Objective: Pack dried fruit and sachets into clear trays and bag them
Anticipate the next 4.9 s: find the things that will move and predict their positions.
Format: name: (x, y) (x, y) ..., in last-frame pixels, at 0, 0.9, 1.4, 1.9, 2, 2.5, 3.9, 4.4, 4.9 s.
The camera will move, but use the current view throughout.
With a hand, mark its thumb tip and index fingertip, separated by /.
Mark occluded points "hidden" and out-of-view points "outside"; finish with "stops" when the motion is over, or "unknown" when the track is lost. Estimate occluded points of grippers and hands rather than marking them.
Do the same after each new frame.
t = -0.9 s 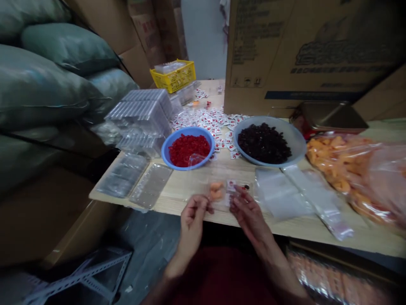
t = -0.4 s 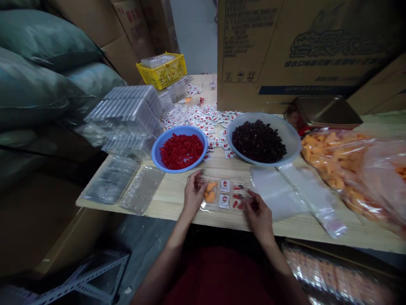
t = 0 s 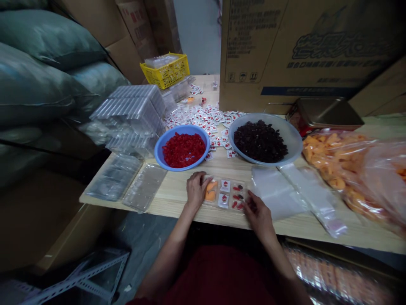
clear tray of dried fruit and sachets: (224, 194) (226, 201) (212, 196) (239, 198) (239, 201) (241, 206) (252, 198) (264, 196) (285, 189)
clear plastic bag: (278, 192) (278, 192) (275, 185) (273, 188) (273, 189) (274, 189) (281, 191) (283, 190) (289, 188)
left hand: (210, 178)/(206, 174) (214, 202)/(214, 195) (203, 201)/(203, 193) (229, 202)/(228, 195) (229, 205)/(227, 197) (233, 209)/(231, 202) (242, 200)/(241, 198) (254, 202)/(251, 195) unknown
right hand: (244, 202)/(248, 191) (256, 204)/(259, 193) (263, 200)/(266, 204) (268, 195)/(268, 202) (270, 195)/(270, 201) (268, 196)/(266, 197) (275, 206)/(273, 209) (266, 197)/(264, 197) (269, 199)/(264, 200)

